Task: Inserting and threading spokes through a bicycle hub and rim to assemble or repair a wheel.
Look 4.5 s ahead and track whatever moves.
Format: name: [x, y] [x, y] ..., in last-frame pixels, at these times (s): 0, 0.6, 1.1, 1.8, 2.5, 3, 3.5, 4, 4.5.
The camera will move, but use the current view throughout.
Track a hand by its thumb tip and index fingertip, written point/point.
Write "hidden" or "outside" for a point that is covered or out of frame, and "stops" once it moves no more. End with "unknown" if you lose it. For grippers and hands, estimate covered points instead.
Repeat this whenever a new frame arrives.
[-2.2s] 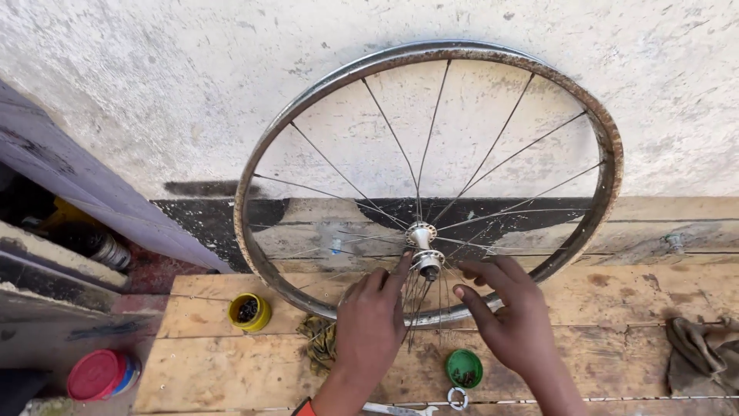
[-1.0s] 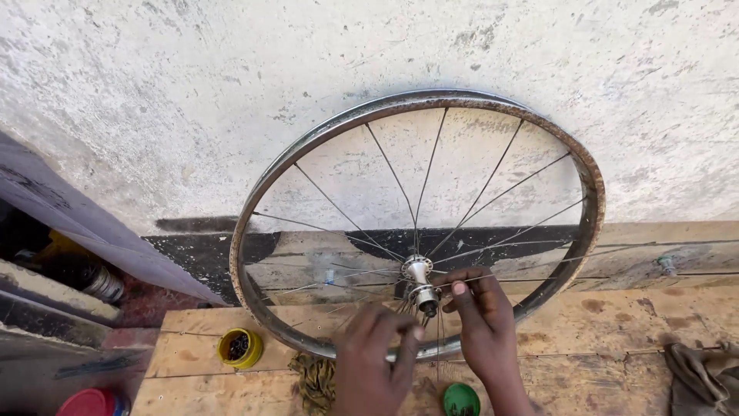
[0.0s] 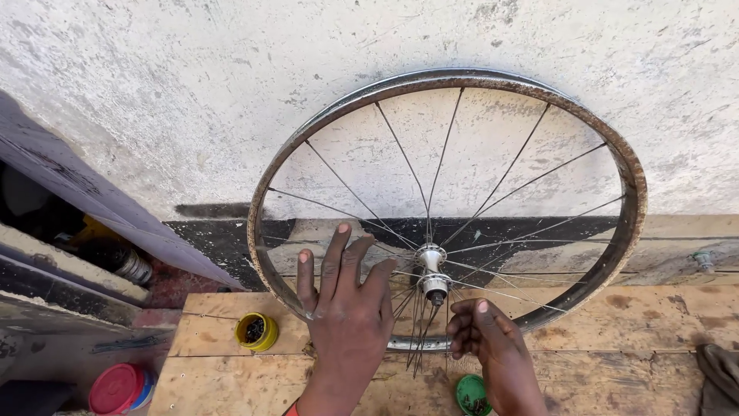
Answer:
thin metal spoke: [506, 296] [502, 256] hidden hidden hidden hidden hidden hidden hidden
thin metal spoke: hidden hidden [341, 292] [409, 195] [376, 206] [334, 268] [333, 288] [332, 297] [352, 292]
left hand: [382, 278]/[392, 263] [403, 279]/[389, 273] [386, 294]/[392, 281] [429, 262]/[434, 248] [430, 268]/[426, 279] [421, 276]/[424, 273] [416, 281]/[414, 279] [398, 295]/[396, 287] [352, 283]/[362, 280]
right hand: [480, 305]/[451, 315] [480, 296]/[471, 286] [463, 280]/[443, 275] [458, 276]/[445, 274] [444, 268]/[446, 282] [442, 270]/[433, 274] [427, 269]/[426, 274] [423, 280]/[420, 283] [432, 276]/[428, 280]

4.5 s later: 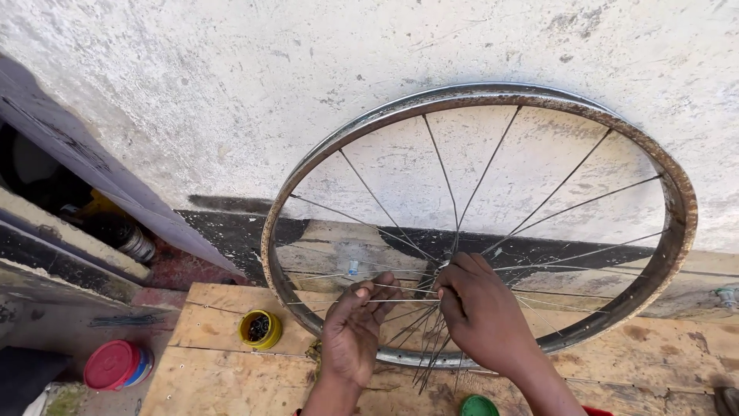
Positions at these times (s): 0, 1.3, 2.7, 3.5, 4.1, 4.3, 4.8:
rusty spoked bicycle wheel: [475, 229] [475, 229] [464, 247] [468, 247] [477, 245] [483, 244] [472, 262]
thin metal spoke: hidden [558, 222] [524, 206] [522, 207] [524, 214] [530, 211] [516, 232]
thin metal spoke: [360, 302] [484, 212] [508, 206] [474, 207] [478, 207] [482, 206] [476, 229]
left hand: [361, 293]/[371, 290] [489, 254]/[496, 255] [482, 256]/[494, 269] [469, 262]/[465, 285] [451, 290]/[458, 266] [455, 237]/[453, 212] [535, 147]/[519, 84]
right hand: [447, 294]/[442, 297] [509, 269]/[500, 236] [500, 241]/[501, 235] [480, 239]/[484, 246] [476, 245]/[485, 252] [480, 248]/[488, 250] [472, 266]/[473, 262]

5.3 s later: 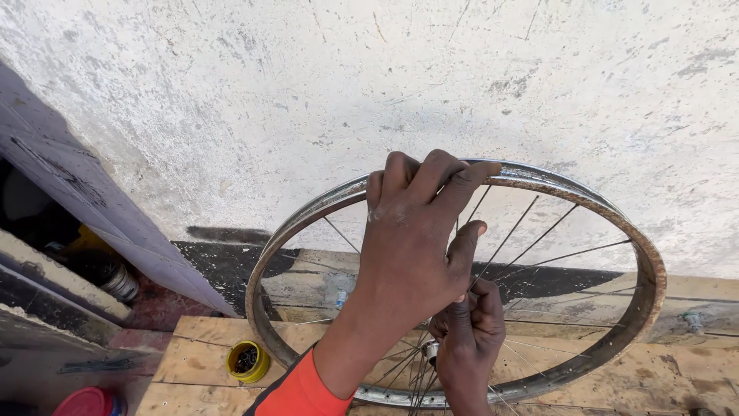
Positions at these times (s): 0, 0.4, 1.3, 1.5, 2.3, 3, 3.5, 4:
rusty spoked bicycle wheel: [454, 287] [456, 295] [454, 297] [447, 296] [449, 313] [444, 311] [449, 310] [447, 306]
thin metal spoke: [491, 260] [493, 266] [492, 271] [496, 271] [499, 284] [499, 284] [481, 292] [551, 306]
thin metal spoke: [457, 249] [460, 247] [458, 261] [465, 270] [464, 301] [494, 295] [484, 308] [481, 307]
left hand: [475, 228]/[497, 168] [445, 258]/[466, 146] [451, 239]/[465, 158] [447, 240]/[463, 162] [484, 277]/[479, 263] [484, 333]/[470, 297] [485, 326]/[461, 322] [483, 321]/[458, 325]
right hand: [454, 294]/[456, 286] [459, 300]/[458, 292] [458, 307]/[454, 300] [463, 309]/[461, 300] [463, 335]/[451, 326] [470, 345]/[461, 320] [465, 347]/[454, 333] [505, 336]/[500, 332]

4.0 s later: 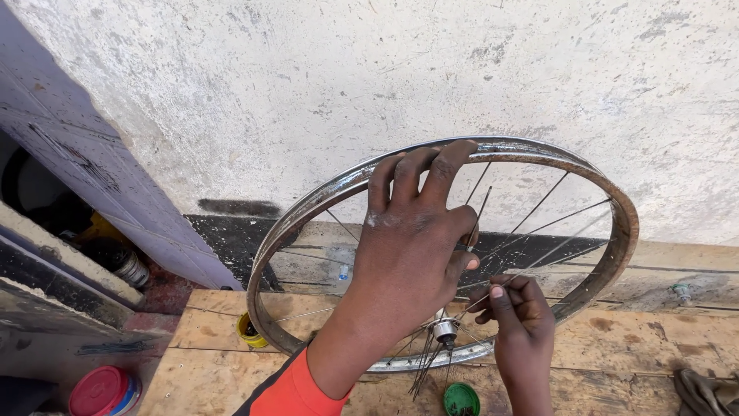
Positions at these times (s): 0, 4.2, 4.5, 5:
rusty spoked bicycle wheel: [442, 258] [533, 321] [515, 306] [521, 309]
right hand: [495, 291]/[491, 288] [664, 317]/[650, 319] [588, 338]/[588, 331] [578, 313]/[585, 316]

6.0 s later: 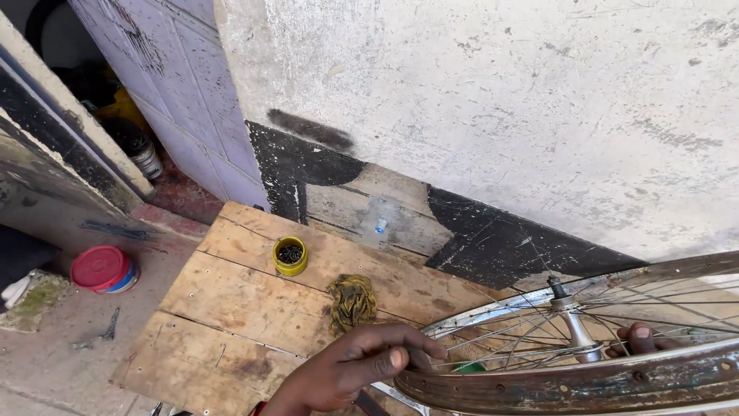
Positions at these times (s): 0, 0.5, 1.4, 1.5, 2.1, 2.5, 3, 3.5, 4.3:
rusty spoked bicycle wheel: [577, 341] [579, 331] [573, 320] [569, 300] [532, 258] [529, 250] [524, 244] [540, 257] [528, 268]
thin metal spoke: hidden hidden hidden hidden [665, 299] [569, 267] [545, 246] hidden hidden
left hand: [405, 354]/[436, 354] [407, 357]/[419, 345] [383, 337]/[392, 328] [372, 327]/[386, 309] [316, 294]/[335, 279] [296, 261]/[324, 246] [418, 294]/[408, 276] [581, 286]/[596, 278] [586, 312]/[593, 308]
right hand: [648, 337]/[635, 343] [657, 345]/[654, 344] [639, 331]/[647, 336] [634, 325]/[643, 332] [555, 310]/[565, 325] [523, 294]/[526, 308] [502, 291]/[508, 297] [506, 317]/[506, 289] [530, 307]/[519, 306]

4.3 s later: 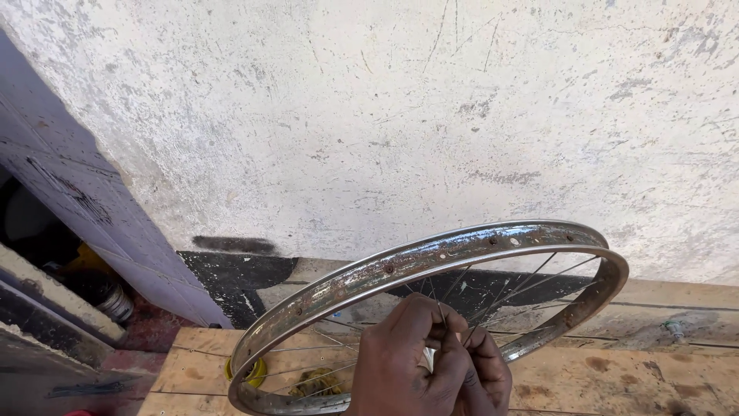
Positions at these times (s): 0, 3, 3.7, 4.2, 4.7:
rusty spoked bicycle wheel: [430, 314] hidden hidden [500, 384] [516, 367]

